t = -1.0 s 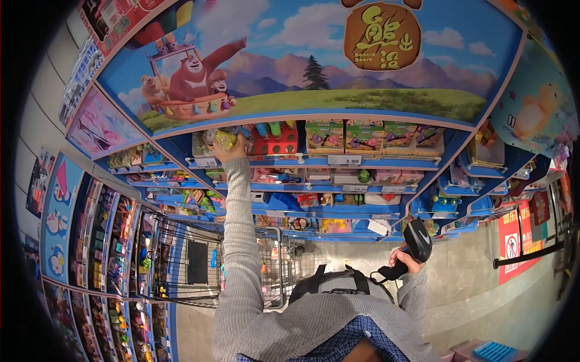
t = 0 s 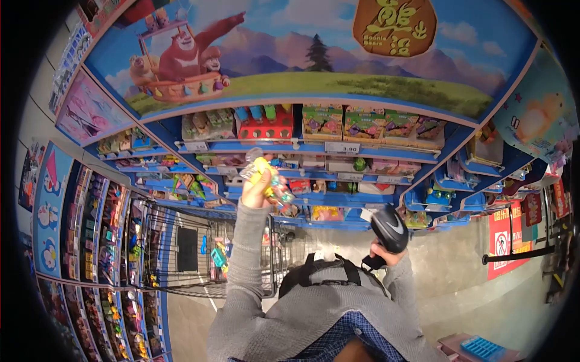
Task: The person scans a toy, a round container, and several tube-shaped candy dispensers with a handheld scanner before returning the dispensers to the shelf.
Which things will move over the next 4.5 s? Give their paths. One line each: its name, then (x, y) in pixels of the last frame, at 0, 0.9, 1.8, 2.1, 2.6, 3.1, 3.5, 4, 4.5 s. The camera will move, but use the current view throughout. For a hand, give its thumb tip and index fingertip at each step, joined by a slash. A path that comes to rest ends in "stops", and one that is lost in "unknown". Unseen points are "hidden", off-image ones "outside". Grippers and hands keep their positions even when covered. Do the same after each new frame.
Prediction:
black handheld barcode scanner: (390, 230) (357, 254) (368, 240) (359, 247) (377, 238) (388, 240) (400, 247) stops
yellow tube candy dispenser: (266, 176) (303, 212) (339, 236) (329, 248) (344, 240) (309, 200) (264, 120) hidden hidden
yellow tube candy dispenser: (259, 181) (294, 221) (329, 239) (332, 253) (355, 232) (364, 236) (375, 242) stops
left hand: (264, 170)/(269, 158) (307, 213)/(310, 207) (315, 217)/(338, 213) (337, 218)/(340, 217) (313, 233)/(340, 211) (291, 191)/(307, 188) (268, 114)/(255, 109) (279, 110)/(268, 101) (284, 107)/(278, 99)
right hand: (371, 247)/(375, 232) (351, 276)/(353, 256) (350, 266)/(354, 236) (347, 274)/(346, 236) (361, 265)/(360, 235) (365, 264)/(366, 245) (373, 270)/(376, 256) stops

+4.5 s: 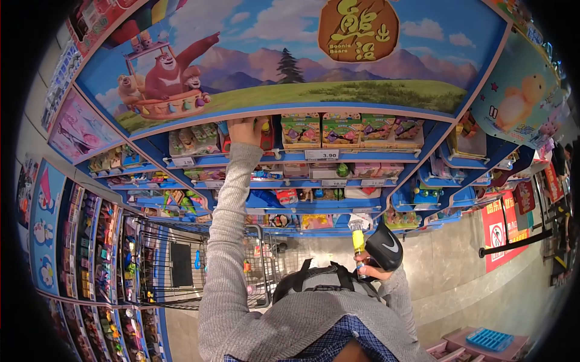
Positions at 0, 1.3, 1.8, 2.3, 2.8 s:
black handheld barcode scanner: (384, 248) (357, 249) (355, 246) (364, 248) (363, 248)
yellow tube candy dispenser: (359, 243) (303, 210) (276, 192) (206, 137) (218, 136)
left hand: (263, 119)/(257, 112) (298, 212)/(294, 185) (278, 197)/(258, 174) (215, 140)/(191, 135) (222, 140)/(210, 131)
right hand: (360, 269)/(362, 255) (350, 267)/(352, 249) (348, 263)/(352, 248) (354, 265)/(359, 255) (353, 265)/(358, 252)

